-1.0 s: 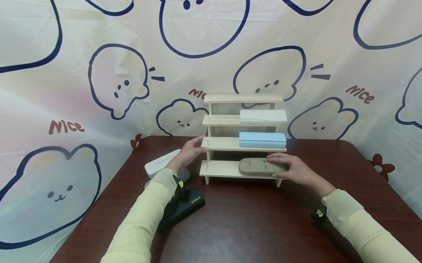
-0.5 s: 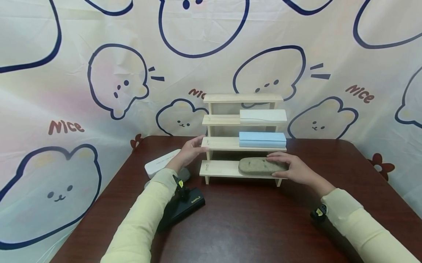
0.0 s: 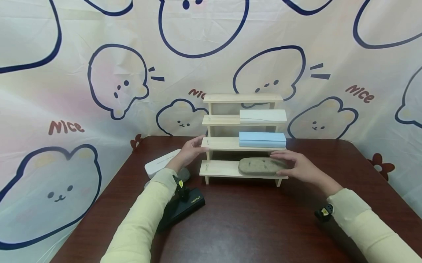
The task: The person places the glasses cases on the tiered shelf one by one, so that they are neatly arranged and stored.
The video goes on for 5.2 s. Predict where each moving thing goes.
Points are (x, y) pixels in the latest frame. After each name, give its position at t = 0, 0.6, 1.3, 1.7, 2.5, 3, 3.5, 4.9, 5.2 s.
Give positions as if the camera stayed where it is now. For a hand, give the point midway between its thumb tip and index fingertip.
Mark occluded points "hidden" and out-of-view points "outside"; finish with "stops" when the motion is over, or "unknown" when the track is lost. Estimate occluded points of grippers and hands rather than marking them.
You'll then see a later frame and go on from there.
left hand: (204, 142) (204, 142) (203, 141) (201, 142) (193, 147) (191, 151) (190, 164) (176, 205) (175, 209)
right hand: (269, 164) (283, 153) (285, 145) (283, 144) (280, 143) stops

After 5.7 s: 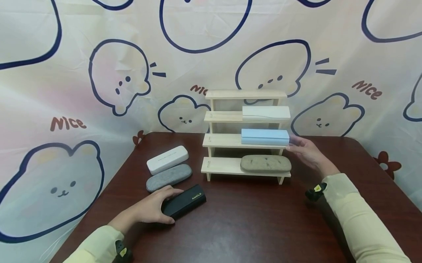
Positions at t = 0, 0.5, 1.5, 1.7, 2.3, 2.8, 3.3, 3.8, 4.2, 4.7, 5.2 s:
black rectangular glasses case: (181, 205) (181, 205) (184, 173) (188, 163) (192, 145) (199, 131) (206, 120) (212, 115) (216, 115) (219, 113) (219, 113)
left hand: (177, 205) (176, 202) (177, 174) (179, 164) (183, 146) (191, 132) (197, 120) (203, 115) (207, 115) (209, 113) (210, 113)

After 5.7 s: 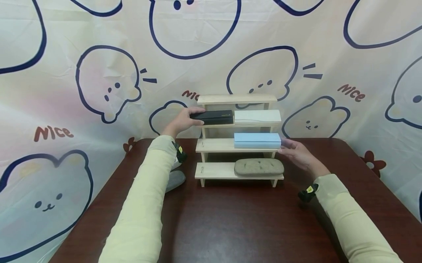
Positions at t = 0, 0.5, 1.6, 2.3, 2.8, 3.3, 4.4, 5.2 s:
gray oval glasses case: (175, 180) (175, 180) (175, 180) (175, 180) (175, 180) (175, 180) (175, 180) (166, 186)
left hand: (201, 116) (201, 116) (191, 115) (175, 134) (169, 154) (165, 170) (158, 186) (156, 186)

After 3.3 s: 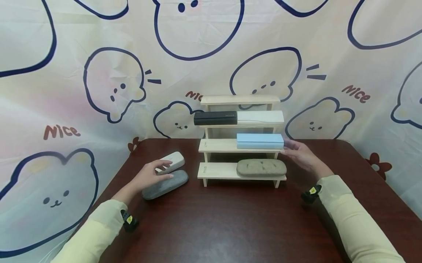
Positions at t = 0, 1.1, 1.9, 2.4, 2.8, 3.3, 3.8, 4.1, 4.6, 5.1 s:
gray oval glasses case: (166, 186) (166, 186) (167, 182) (167, 180) (168, 174) (170, 165) (175, 155) (183, 151) (194, 144) (203, 142)
left hand: (168, 170) (162, 185) (159, 185) (160, 183) (160, 176) (160, 166) (165, 157) (174, 152) (185, 145) (195, 142)

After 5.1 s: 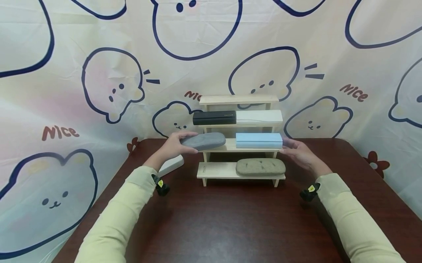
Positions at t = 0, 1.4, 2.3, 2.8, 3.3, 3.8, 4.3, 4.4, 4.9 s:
gray oval glasses case: (202, 142) (213, 140) stops
left hand: (194, 142) (204, 139) (205, 139) (204, 139) (190, 137) (169, 145) (154, 157) (153, 158) (155, 165)

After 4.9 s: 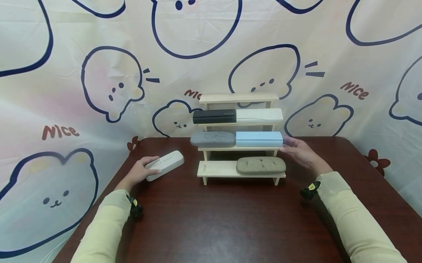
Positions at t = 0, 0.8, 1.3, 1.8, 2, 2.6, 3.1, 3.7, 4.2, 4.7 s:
white rounded glasses case: (164, 165) (164, 165) (164, 165) (164, 165) (164, 164) (163, 164) (165, 165) (171, 168) (182, 168) (194, 167)
left hand: (155, 164) (156, 166) (156, 166) (156, 165) (155, 164) (153, 163) (156, 165) (163, 167) (174, 167) (185, 166)

